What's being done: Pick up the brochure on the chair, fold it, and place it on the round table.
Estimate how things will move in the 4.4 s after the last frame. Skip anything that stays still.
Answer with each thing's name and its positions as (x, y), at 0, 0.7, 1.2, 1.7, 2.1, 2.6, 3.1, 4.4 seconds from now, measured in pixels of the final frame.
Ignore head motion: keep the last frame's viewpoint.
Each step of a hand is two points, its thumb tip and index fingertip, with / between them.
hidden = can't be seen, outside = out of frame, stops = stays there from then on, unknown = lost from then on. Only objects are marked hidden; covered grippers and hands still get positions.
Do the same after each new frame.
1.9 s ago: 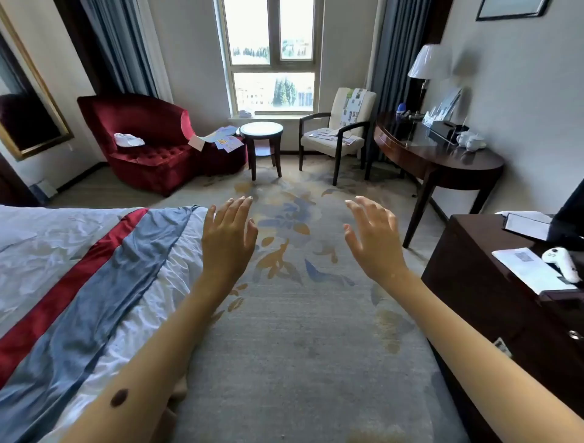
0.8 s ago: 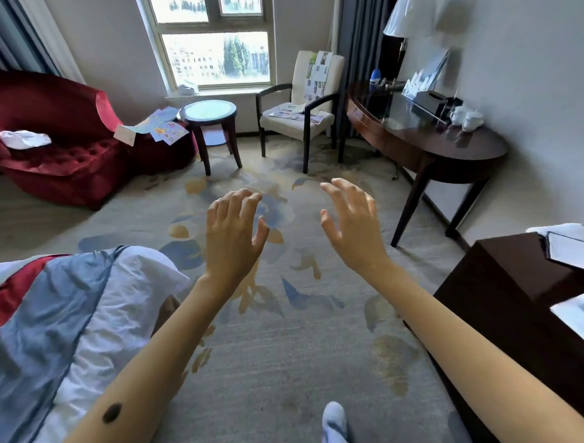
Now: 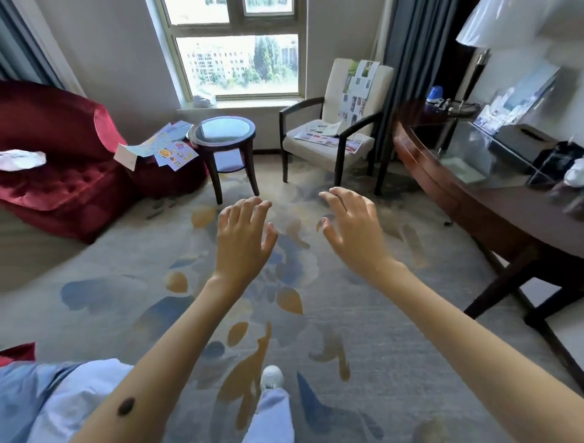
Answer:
cream booklet with food illustration: (328, 129) (328, 129) (328, 129) (328, 129) (328, 129) (328, 129) (332, 132) (344, 114)
left hand: (267, 225)/(264, 208) (265, 105)/(262, 96) (284, 88)/(282, 84) (286, 75)/(287, 71) (305, 83)/(306, 81) (322, 97)/(325, 95) (335, 123)/(343, 120) (337, 103)/(335, 102)
right hand: (327, 219)/(326, 198) (294, 101)/(296, 92) (302, 85)/(303, 80) (305, 75)/(307, 73) (320, 82)/(323, 81) (332, 99)/(336, 97) (336, 128)/(344, 127) (350, 112)/(355, 115)

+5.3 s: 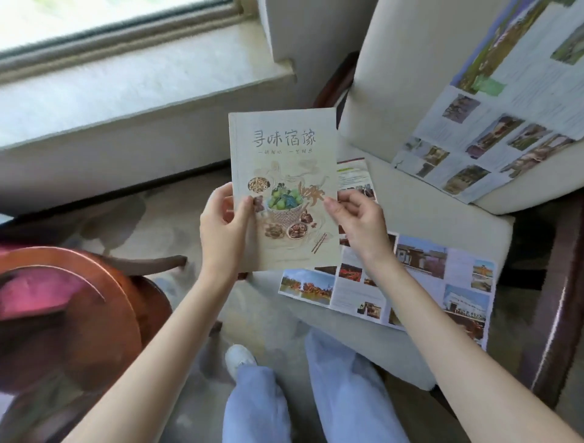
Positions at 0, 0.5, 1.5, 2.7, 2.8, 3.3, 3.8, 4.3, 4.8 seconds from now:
cream booklet with food illustration: (284, 189) (77, 322) (79, 385) hidden hidden hidden hidden (89, 362) (89, 362)
red fire safety leaflet: (354, 183) (354, 183) (354, 183) (342, 197) (341, 199) (332, 206) (340, 195) (317, 209) (245, 235)
left hand: (248, 194)/(244, 182) (18, 365)/(17, 353) (53, 422)/(52, 421) (326, 219)/(320, 206) (324, 221)/(318, 212) (318, 216)/(301, 212) (321, 211)/(320, 208) (314, 232)/(318, 230) (217, 257)/(228, 252)
right hand: (325, 200)/(324, 201) (98, 317)/(107, 315) (91, 371)/(102, 372) (398, 210)/(398, 210) (394, 223)/(393, 225) (369, 219)/(380, 216) (380, 214)/(381, 216) (312, 264)/(316, 250) (256, 255)/(264, 243)

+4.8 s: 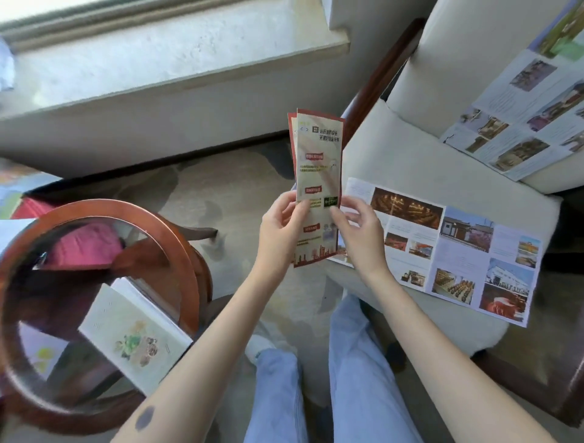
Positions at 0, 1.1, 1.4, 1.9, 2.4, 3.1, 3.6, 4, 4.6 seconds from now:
red fire safety leaflet: (317, 188) (45, 340) (65, 366) (129, 353) (131, 341) (125, 336) stops
left hand: (304, 200)/(313, 196) (1, 359)/outside (25, 386)/(31, 377) (104, 369)/(106, 363) (107, 355)/(109, 352) (89, 324)/(99, 314) (309, 287)/(319, 282) (345, 238)/(331, 224) (343, 238)/(320, 226)
right hand: (333, 205)/(336, 196) (48, 340)/(38, 334) (68, 355)/(70, 349) (146, 339)/(145, 340) (150, 329)/(149, 328) (125, 290)/(126, 279) (390, 260)/(391, 244) (493, 278)/(506, 271) (502, 288)/(527, 303)

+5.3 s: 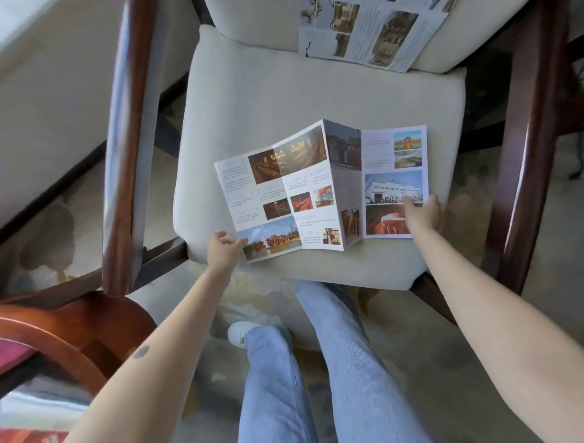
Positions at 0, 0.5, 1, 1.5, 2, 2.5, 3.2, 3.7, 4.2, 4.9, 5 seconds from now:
red fire safety leaflet: (32, 437) (32, 437) (32, 437) (32, 437) (32, 437) (32, 437) (32, 437) (32, 437) (32, 437) outside outside
blue brochure with wine jar cover: (330, 190) (333, 184) (307, 184) (273, 179) (294, 191) (259, 204) outside outside outside outside outside
left hand: (245, 237)/(225, 233) (270, 229)/(267, 224) (264, 201)/(267, 198) (273, 211)/(271, 201) (285, 230)/(294, 218) (219, 221)/(224, 222) outside outside outside outside outside
right hand: (406, 197)/(423, 200) (407, 198)/(401, 206) (348, 202)/(342, 197) (278, 226)/(267, 215) (311, 217)/(306, 212) (296, 225)/(282, 214) outside/(24, 432) outside outside outside/(48, 429) outside/(49, 426)

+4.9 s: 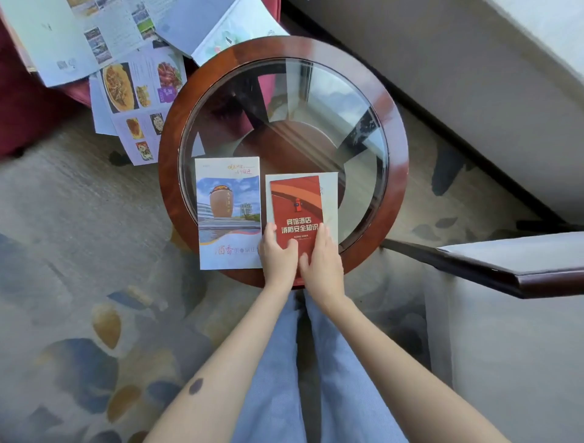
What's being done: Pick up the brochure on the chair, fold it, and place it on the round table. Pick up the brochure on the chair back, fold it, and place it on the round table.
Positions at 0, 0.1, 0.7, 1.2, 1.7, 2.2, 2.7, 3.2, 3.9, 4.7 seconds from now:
cream booklet with food illustration: (328, 206) (328, 206) (328, 206) (328, 206) (310, 222) (319, 214) (327, 212) (392, 274) stops
red fire safety leaflet: (297, 227) (300, 229) (242, 225) (243, 224) (249, 212) stops
blue brochure with wine jar cover: (229, 213) (229, 213) (229, 213) (187, 207) (200, 202) stops
left hand: (289, 239)/(274, 221) (291, 235)/(273, 222) (222, 214)/(218, 204) (201, 222)/(181, 201) (290, 239)/(285, 214) (306, 247)/(295, 219) (328, 229)/(325, 207) (556, 264)/(557, 276) outside outside
right hand: (308, 251)/(323, 222) (312, 250)/(326, 223) (265, 222)/(265, 208) (263, 218)/(264, 217) (299, 219)/(306, 189) (312, 212)/(318, 182) (333, 197)/(332, 181) outside outside outside

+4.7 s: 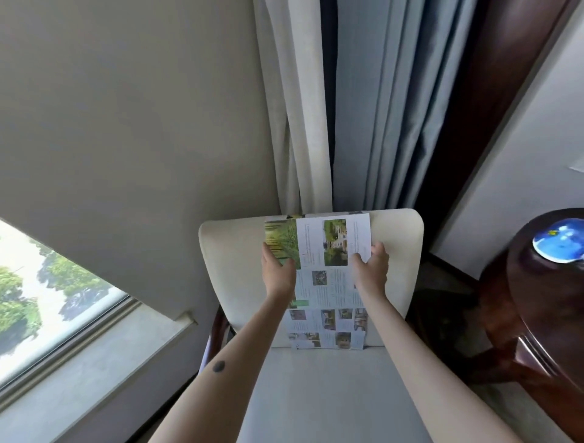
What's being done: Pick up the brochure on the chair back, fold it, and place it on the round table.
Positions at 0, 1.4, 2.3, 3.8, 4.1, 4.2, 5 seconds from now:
long brochure with green landscape photos: (324, 279) (253, 389) outside outside outside outside outside
left hand: (291, 261)/(273, 241) outside outside outside outside outside outside
right hand: (355, 254)/(364, 247) (265, 411)/(266, 391) outside outside outside outside outside

